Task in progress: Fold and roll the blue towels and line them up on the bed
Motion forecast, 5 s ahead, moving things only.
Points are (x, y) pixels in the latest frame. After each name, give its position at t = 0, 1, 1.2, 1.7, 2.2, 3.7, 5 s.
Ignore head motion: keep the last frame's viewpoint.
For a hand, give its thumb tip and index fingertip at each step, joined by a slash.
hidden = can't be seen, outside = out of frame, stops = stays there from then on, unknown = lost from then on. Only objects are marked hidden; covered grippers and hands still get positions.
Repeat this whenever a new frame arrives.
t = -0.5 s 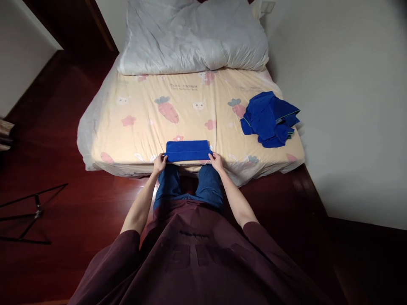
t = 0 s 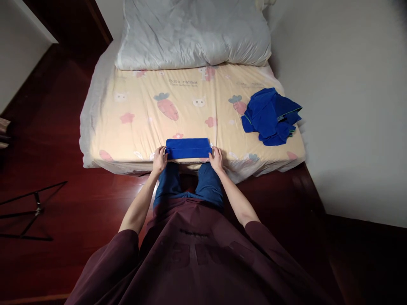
blue towel: (188, 148) (188, 152) (188, 150) (187, 152) (187, 151) (184, 151) (93, 119)
left hand: (167, 153)/(167, 146) (166, 162)/(171, 153) (166, 157)/(167, 151) (164, 152)/(164, 151) (169, 152)/(169, 144) unknown
right hand: (211, 152)/(211, 146) (209, 158)/(203, 152) (207, 155)/(205, 150) (206, 149)/(208, 152) (204, 150)/(204, 142) (200, 154)/(198, 149) (96, 135)/(103, 130)

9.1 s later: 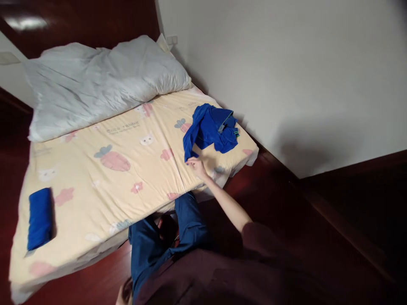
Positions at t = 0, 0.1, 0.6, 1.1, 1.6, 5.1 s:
blue towel: (191, 138) (186, 150) (166, 198) (152, 222) (153, 236) outside
left hand: (133, 279)/(136, 274) (132, 271)/(133, 266) (141, 254)/(142, 247) (109, 301)/(115, 289) (130, 298)/(133, 276) unknown
right hand: (190, 163)/(186, 165) (176, 185)/(171, 188) (147, 264)/(140, 273) (143, 252)/(134, 256) (141, 286)/(138, 295) (210, 287)/(199, 270)

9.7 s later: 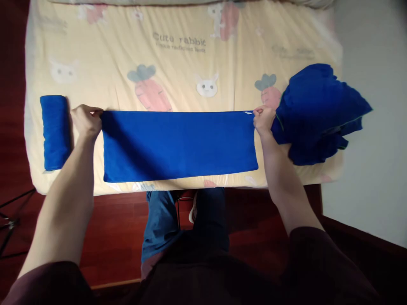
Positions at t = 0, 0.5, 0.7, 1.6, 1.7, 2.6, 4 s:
left hand: (102, 111)/(97, 111) (176, 135)/(174, 121) (163, 131)/(158, 118) (163, 135)/(157, 121) (182, 145)/(179, 132) (131, 155)/(119, 144) (154, 217)/(147, 201)
right hand: (256, 111)/(254, 112) (172, 133)/(173, 118) (189, 130)/(190, 116) (209, 127)/(215, 112) (185, 141)/(186, 126) (236, 142)/(244, 131) (221, 210)/(219, 197)

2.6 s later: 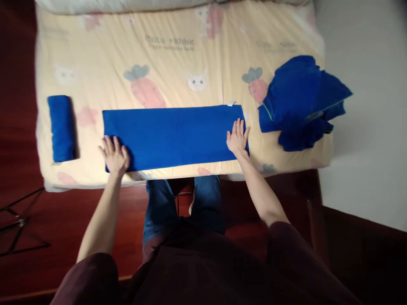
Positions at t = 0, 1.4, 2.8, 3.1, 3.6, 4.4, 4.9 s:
left hand: (128, 145)/(117, 135) (151, 199)/(144, 186) (182, 167)/(185, 171) (182, 163)/(183, 175) (184, 162)/(183, 174) (183, 163)/(184, 178) (180, 167)/(181, 181)
right hand: (226, 129)/(233, 119) (214, 192)/(212, 181) (209, 192)/(204, 190) (188, 128)/(184, 126) (174, 106)/(174, 108) (173, 108)/(172, 104) (173, 92)/(172, 89)

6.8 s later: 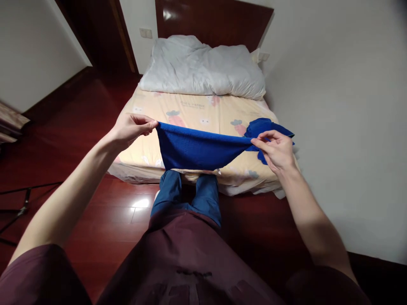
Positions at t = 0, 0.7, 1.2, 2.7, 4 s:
blue towel: (200, 148) (196, 111) (189, 144) (191, 146) (190, 149)
left hand: (154, 121)/(147, 122) (168, 88)/(164, 91) (168, 157)/(167, 158) (175, 142)/(171, 146) (178, 129)/(176, 128)
right hand: (251, 140)/(260, 138) (233, 103)/(240, 105) (205, 159)/(210, 159) (207, 148)/(209, 147) (205, 131)/(208, 132)

